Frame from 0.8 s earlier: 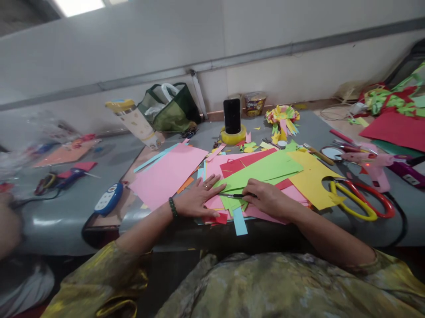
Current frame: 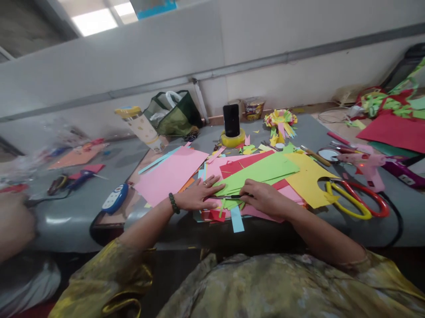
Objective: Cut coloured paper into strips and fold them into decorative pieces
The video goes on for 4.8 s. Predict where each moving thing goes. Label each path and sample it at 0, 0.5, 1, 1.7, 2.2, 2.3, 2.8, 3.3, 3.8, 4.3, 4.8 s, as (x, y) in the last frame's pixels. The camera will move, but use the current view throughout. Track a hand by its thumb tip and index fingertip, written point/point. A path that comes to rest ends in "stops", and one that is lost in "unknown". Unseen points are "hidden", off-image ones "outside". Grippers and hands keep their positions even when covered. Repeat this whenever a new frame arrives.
slim black craft knife: (233, 197) (248, 177) (296, 166) (292, 167) stops
thin green paper strip: hidden hidden (250, 183) (255, 186) (236, 152) (231, 149) (228, 156) (233, 155) (232, 152) (233, 152) (235, 149)
left hand: (219, 204)/(225, 186) (230, 167)/(229, 164) (241, 172)/(239, 176) (240, 184)/(241, 190) (239, 159)/(238, 163) (235, 153)/(238, 160) (232, 154)/(231, 163) (238, 156)/(232, 164) (239, 153)/(234, 159) (239, 151)/(232, 160) (243, 159)/(239, 161)
right hand: (242, 197)/(240, 201) (260, 177)/(257, 179) (305, 172)/(300, 173) (267, 186)/(268, 191) (254, 146)/(255, 154) (249, 143)/(248, 149) (247, 138)/(242, 143) (232, 154)/(234, 159) (229, 157)/(237, 159) (227, 158)/(237, 159) (230, 153)/(239, 152)

